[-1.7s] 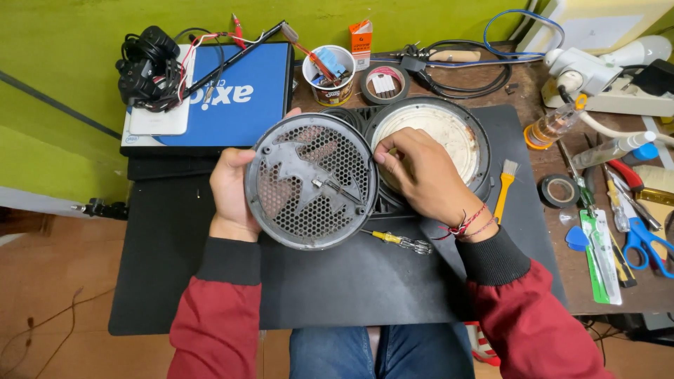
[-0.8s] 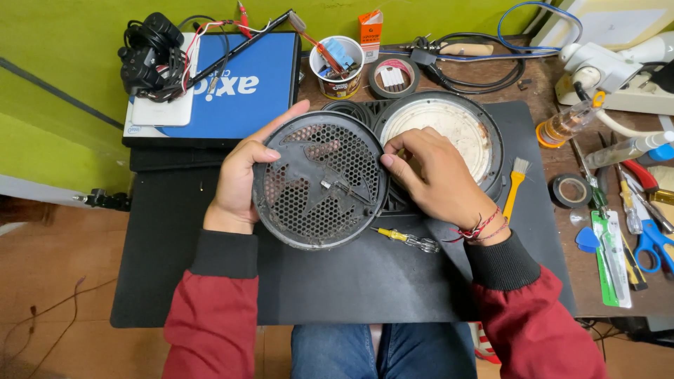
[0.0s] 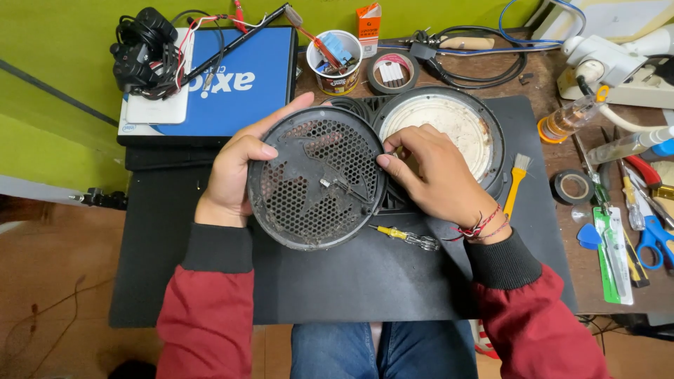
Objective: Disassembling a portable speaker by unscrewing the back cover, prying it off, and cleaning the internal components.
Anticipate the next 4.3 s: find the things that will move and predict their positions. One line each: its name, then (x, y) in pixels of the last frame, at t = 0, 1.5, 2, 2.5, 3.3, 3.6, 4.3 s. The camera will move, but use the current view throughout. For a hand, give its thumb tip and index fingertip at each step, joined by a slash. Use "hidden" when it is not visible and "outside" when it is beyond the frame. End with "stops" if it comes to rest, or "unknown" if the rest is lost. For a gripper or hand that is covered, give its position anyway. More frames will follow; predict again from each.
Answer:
round black perforated speaker grille: (317, 177) (312, 191) (331, 126) (372, 127) (408, 128) (410, 127) (386, 95)
left hand: (275, 148)/(312, 97) (282, 137)/(323, 104) (297, 192)/(309, 130) (342, 157)/(346, 150) (379, 149)/(390, 124) (382, 148)/(393, 124) (379, 132)/(345, 100)
right hand: (381, 160)/(390, 158) (332, 206)/(328, 191) (342, 145)/(347, 133) (368, 142)/(379, 136) (403, 136)/(419, 141) (404, 137)/(420, 139) (391, 120)/(391, 120)

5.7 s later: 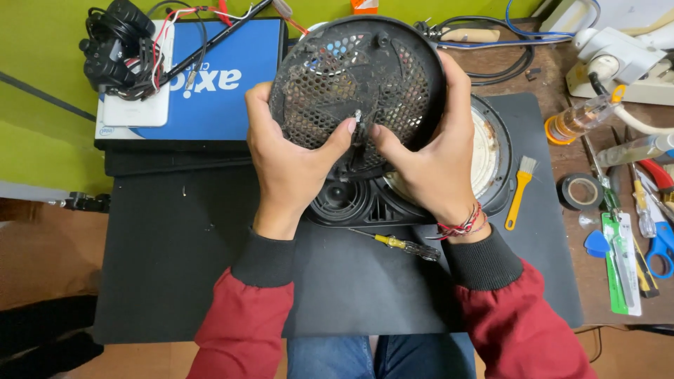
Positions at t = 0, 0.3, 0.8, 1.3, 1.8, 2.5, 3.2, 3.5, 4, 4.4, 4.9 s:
round black perforated speaker grille: (357, 97) (359, 98) (356, 99) (356, 96) (349, 90) (346, 92) (348, 93) (348, 92) stops
left hand: (349, 119)/(289, 88) (350, 123)/(289, 93) (346, 123)/(286, 88) (342, 118)/(266, 70) (342, 116)/(271, 81) (342, 122)/(268, 87) (325, 115)/(265, 88) (325, 115)/(268, 85) (324, 115)/(269, 83) (318, 109)/(271, 75) (322, 111)/(269, 70)
right hand: (375, 124)/(432, 54) (370, 120)/(431, 55) (371, 121)/(430, 55) (367, 128)/(431, 51) (375, 123)/(393, 84) (354, 112)/(362, 109) (356, 116)/(365, 113) (355, 113)/(361, 110) (358, 114)/(363, 113) (365, 111)/(365, 110) (372, 106)/(366, 104)

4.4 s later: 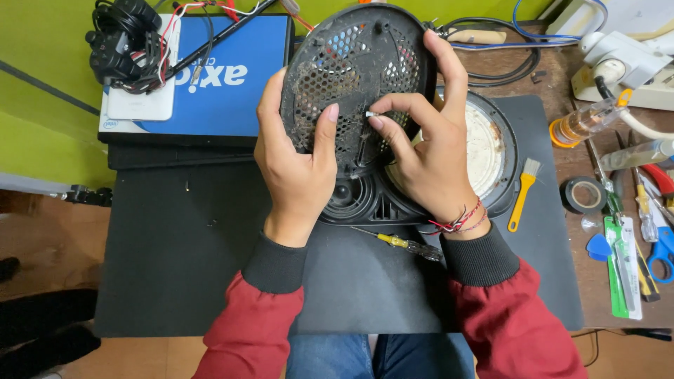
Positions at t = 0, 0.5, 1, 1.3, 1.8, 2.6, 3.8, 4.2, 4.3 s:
round black perforated speaker grille: (358, 89) (359, 87) (364, 90) (364, 89) (375, 91) stops
left hand: (328, 108)/(282, 73) (333, 111)/(281, 69) (361, 127)/(311, 89) (358, 128)/(309, 91) (360, 125)/(299, 83) (362, 126)/(291, 79) (352, 127)/(291, 85) (343, 124)/(290, 86) (344, 126)/(291, 87)
right hand: (376, 112)/(376, 111) (382, 106)/(377, 105) (387, 107)/(379, 107) (396, 104)/(386, 98) (405, 106)/(430, 81) (407, 108)/(440, 105) (384, 120)/(427, 94) (389, 117)/(428, 93) (388, 116)/(428, 92)

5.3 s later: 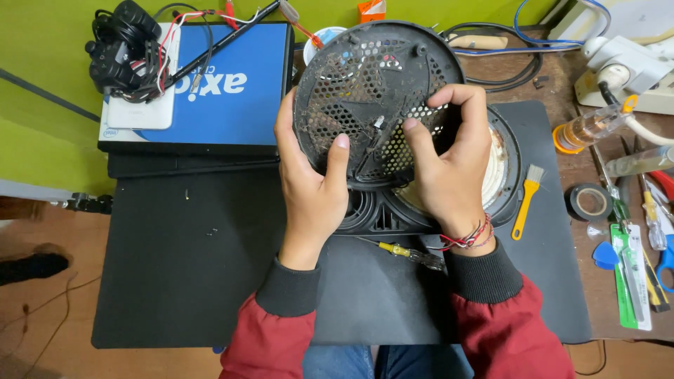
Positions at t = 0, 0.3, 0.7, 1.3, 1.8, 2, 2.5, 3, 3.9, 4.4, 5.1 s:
round black perforated speaker grille: (378, 104) (375, 106) (375, 108) (366, 110) (369, 108) (368, 108) (369, 108) (367, 108) (364, 111) (375, 114) (365, 114)
left hand: (338, 137)/(294, 94) (353, 139)/(294, 103) (357, 140)/(290, 106) (356, 135)/(287, 115) (355, 141)/(286, 113) (353, 140)/(285, 112) (352, 140)/(285, 113) (357, 141)/(287, 114) (355, 137)/(284, 117) (366, 143)/(289, 118) (358, 141)/(282, 117)
right hand: (413, 123)/(434, 106) (393, 125)/(427, 107) (388, 125)/(431, 110) (377, 133)/(423, 115) (382, 127)/(428, 112) (380, 133)/(427, 111) (375, 137)/(425, 111) (383, 133)/(424, 109) (375, 135)/(421, 112) (385, 126)/(444, 127) (386, 135)/(428, 123)

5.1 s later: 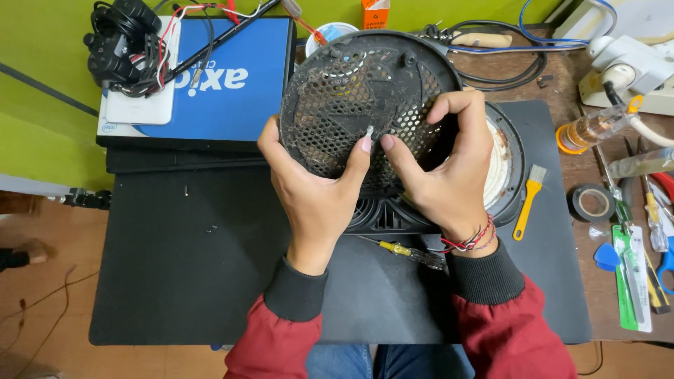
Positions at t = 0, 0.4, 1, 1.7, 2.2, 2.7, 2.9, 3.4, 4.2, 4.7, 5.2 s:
round black perforated speaker grille: (371, 113) (373, 110) (372, 111) (373, 111) (373, 110) (371, 113) (372, 113) (368, 106) (330, 127) stops
left hand: (363, 140)/(285, 115) (359, 143)/(282, 111) (359, 143)/(284, 113) (362, 146)/(282, 114) (366, 149)/(283, 113) (366, 143)/(284, 112) (365, 141)/(285, 112) (336, 125)/(302, 112) (258, 162)/(280, 167) (170, 239)/(160, 234) (249, 235)/(246, 240)
right hand: (391, 135)/(435, 123) (384, 136)/(437, 119) (386, 134)/(437, 118) (380, 133)/(435, 118) (378, 133)/(437, 117) (431, 132)/(435, 133) (429, 132)/(434, 130) (440, 104)/(448, 81) (429, 145)/(427, 140) (282, 276)/(291, 283) (294, 277)/(287, 276)

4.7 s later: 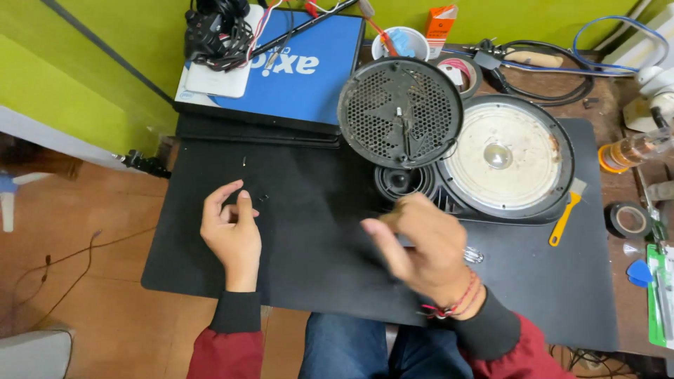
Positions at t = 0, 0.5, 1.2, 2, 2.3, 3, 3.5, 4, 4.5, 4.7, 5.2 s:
round black perforated speaker grille: (400, 113) (400, 113) (400, 113) (428, 89) (460, 85) (483, 88) (479, 89) (481, 91) stops
small yellow-handled brush: (567, 212) (567, 212) (575, 206) (620, 189) (659, 183) (545, 117) (545, 127) (548, 129) (560, 136) (565, 121) (569, 136)
left hand: (241, 195)/(236, 189) (329, 192)/(329, 194) (382, 131)/(340, 115) (425, 121)/(392, 88) (441, 114)/(426, 82) (467, 105)/(456, 91) (463, 108)/(456, 93) (462, 106)/(456, 94) (467, 107)/(459, 93) stops
right hand: (367, 224)/(373, 232) (368, 232)/(361, 230) (579, 214)/(601, 208) (637, 207)/(640, 209) outside (566, 124)/(564, 110) (567, 134)/(555, 119) (578, 134)/(557, 120) (596, 134)/(563, 130) (596, 131)/(571, 112) (605, 131)/(565, 134)

